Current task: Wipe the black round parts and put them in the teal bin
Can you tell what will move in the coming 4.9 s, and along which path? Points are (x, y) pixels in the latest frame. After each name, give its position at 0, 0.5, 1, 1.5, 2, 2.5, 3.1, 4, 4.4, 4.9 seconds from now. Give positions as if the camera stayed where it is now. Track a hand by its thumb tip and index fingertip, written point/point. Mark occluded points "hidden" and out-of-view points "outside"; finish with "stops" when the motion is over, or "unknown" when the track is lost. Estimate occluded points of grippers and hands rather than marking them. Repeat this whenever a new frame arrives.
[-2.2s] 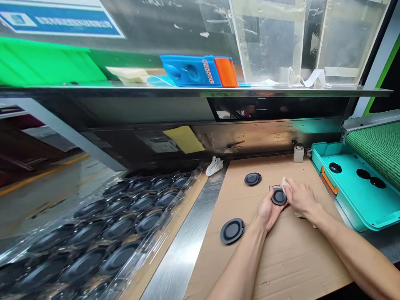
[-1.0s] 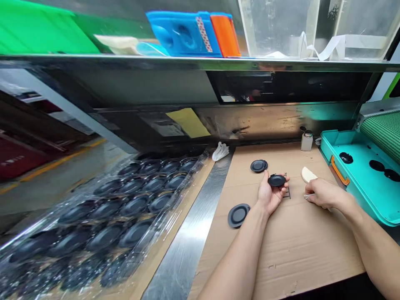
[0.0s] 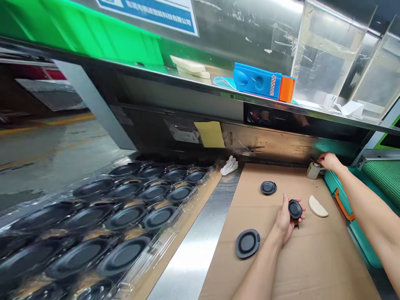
black round part: (295, 209) (293, 211) (300, 220) (302, 222) (302, 224) (290, 210) (294, 213) (302, 221) stops
twisted white cloth: (319, 161) (305, 183) (300, 208) (301, 207) (303, 207) (304, 206) (300, 207) hidden hidden hidden
left hand: (286, 194)/(299, 201) (288, 197)/(299, 202) (298, 202)/(304, 221) (302, 208)/(309, 227) (300, 207)/(306, 223) (289, 203)/(299, 206) (290, 203)/(301, 209) (298, 206)/(306, 219) (303, 208)/(307, 224) (303, 208)/(310, 221)
right hand: (318, 163)/(318, 163) (304, 182)/(303, 184) (302, 211)/(302, 215) (303, 214)/(305, 221) (303, 213)/(303, 218) (306, 205)/(305, 212) (302, 208)/(299, 211) (306, 213)/(305, 217) stops

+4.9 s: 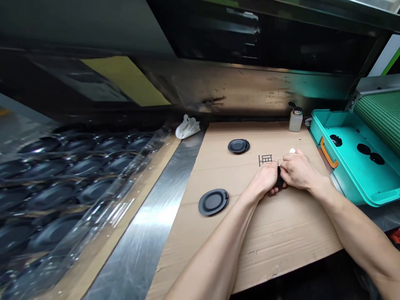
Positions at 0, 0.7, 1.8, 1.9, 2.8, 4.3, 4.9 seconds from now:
black round part: (279, 178) (261, 168) (266, 165) (268, 166) (267, 166) (274, 175) (260, 166)
twisted white cloth: hidden (300, 188) (306, 114) (308, 108) (264, 159) hidden (296, 183)
left hand: (280, 164)/(288, 177) (259, 160)/(271, 162) (260, 154)/(273, 158) (261, 153)/(275, 159) (259, 150)/(275, 160) (270, 157)/(278, 175) (254, 158)/(270, 159)
right hand: (282, 170)/(285, 176) (288, 172)/(291, 180) (308, 113)/(308, 114) (308, 108)/(308, 110) (269, 156)/(271, 161) (277, 165)/(277, 168) (286, 157)/(289, 158)

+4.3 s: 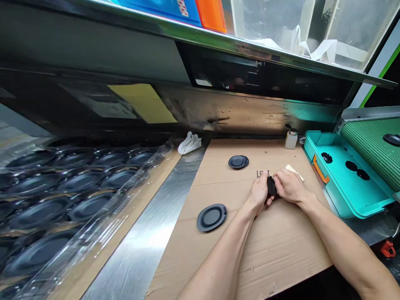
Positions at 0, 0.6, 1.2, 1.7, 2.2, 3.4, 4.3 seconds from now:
black round part: (271, 187) (258, 179) (260, 177) (263, 177) (268, 177) (272, 179) (274, 179)
cream half-round sponge: (294, 172) (291, 168) (266, 175) (292, 167) stops
left hand: (268, 170)/(275, 187) (253, 171)/(268, 172) (260, 170)/(270, 168) (256, 169)/(268, 167) (270, 171)/(265, 165) (285, 184)/(266, 161) (274, 172)/(278, 173)
right hand: (274, 178)/(274, 180) (283, 170)/(285, 171) (263, 183)/(261, 176) (288, 169)/(287, 172) (288, 170)/(288, 166) (289, 166)/(289, 160) (288, 169)/(289, 165)

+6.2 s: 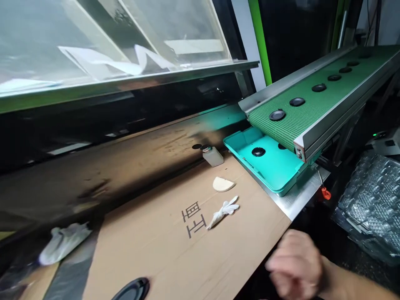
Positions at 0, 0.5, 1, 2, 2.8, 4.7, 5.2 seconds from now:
black round part: hidden hidden (265, 289) (262, 293) outside hidden hidden
orange air blow gun: (325, 193) (329, 195) outside outside (353, 196) hidden (323, 192)
right hand: (274, 254)/(268, 249) (316, 195)/(318, 191) outside outside (336, 200)/(339, 191) unknown

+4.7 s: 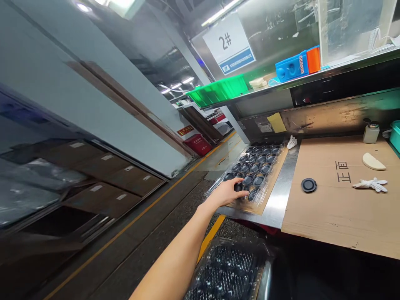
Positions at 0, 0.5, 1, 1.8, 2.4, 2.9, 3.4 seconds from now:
left hand: (248, 193)/(246, 181) (294, 246)/(295, 228) unknown

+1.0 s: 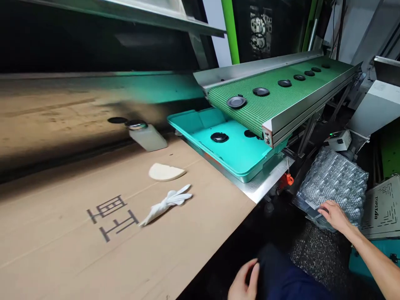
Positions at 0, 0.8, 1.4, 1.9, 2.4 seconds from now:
clear plastic tray: (333, 185) (332, 190) (328, 189) (328, 185) (324, 190)
right hand: (320, 210)/(321, 211) (325, 203)/(323, 202) (329, 191)/(328, 192) (322, 196)/(321, 196) (350, 223)/(344, 212)

